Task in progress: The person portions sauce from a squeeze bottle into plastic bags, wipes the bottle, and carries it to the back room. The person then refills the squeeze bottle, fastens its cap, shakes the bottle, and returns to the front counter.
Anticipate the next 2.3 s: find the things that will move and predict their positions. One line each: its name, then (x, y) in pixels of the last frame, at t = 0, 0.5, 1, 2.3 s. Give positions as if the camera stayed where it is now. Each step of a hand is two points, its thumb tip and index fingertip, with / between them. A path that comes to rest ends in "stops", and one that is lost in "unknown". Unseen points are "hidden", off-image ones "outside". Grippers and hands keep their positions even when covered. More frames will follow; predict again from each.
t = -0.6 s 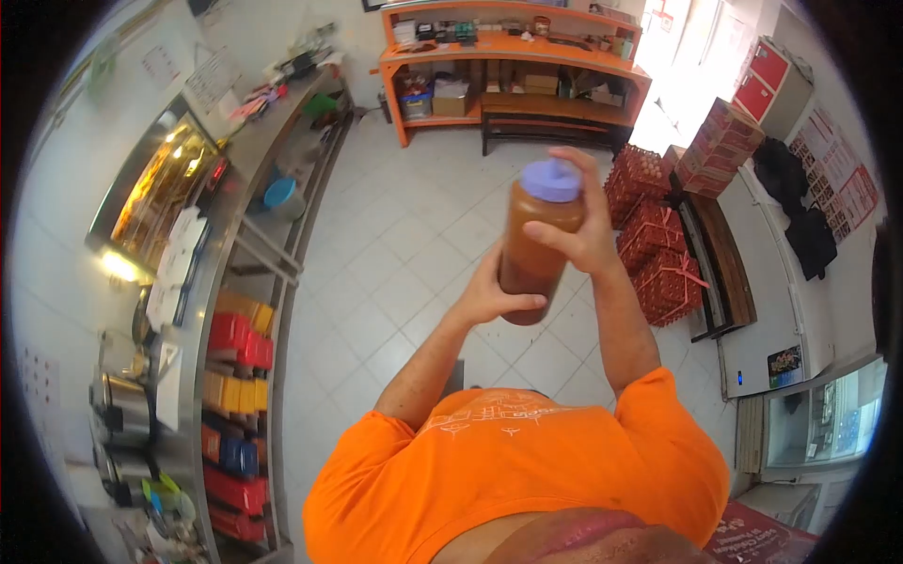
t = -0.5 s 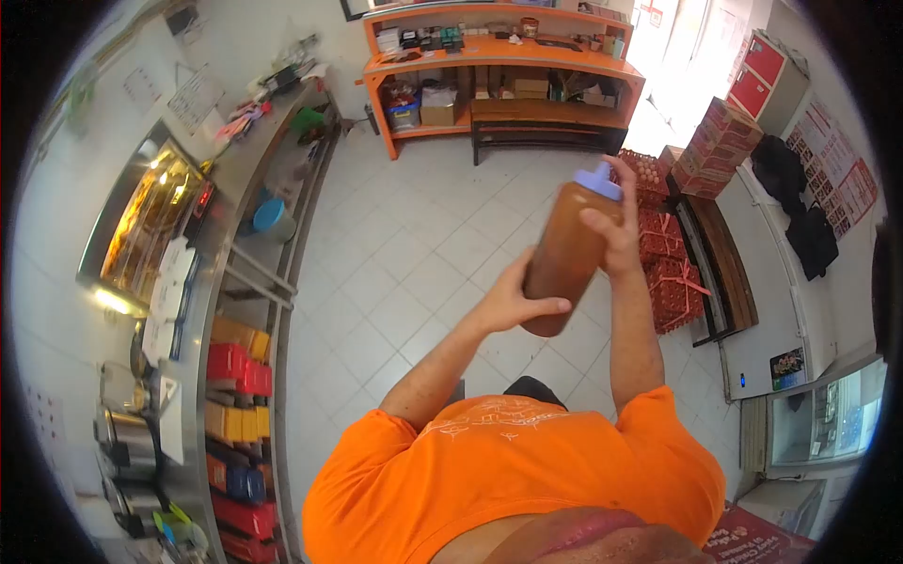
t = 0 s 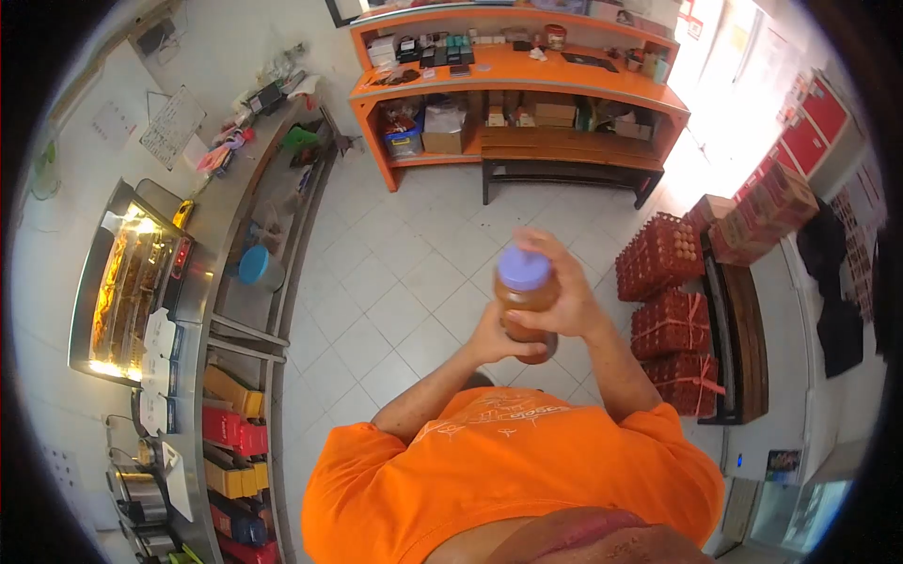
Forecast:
squeeze bottle of brown sauce with purple cap: (528, 305) (440, 73) (502, 22) (465, 13)
left hand: (544, 351)/(540, 295) (453, 144)/(434, 131) (510, 63)/(497, 54) (420, 49)/(411, 47)
right hand: (512, 319)/(521, 240) (511, 129)/(513, 121) (534, 52)/(544, 48) (461, 11)/(460, 11)

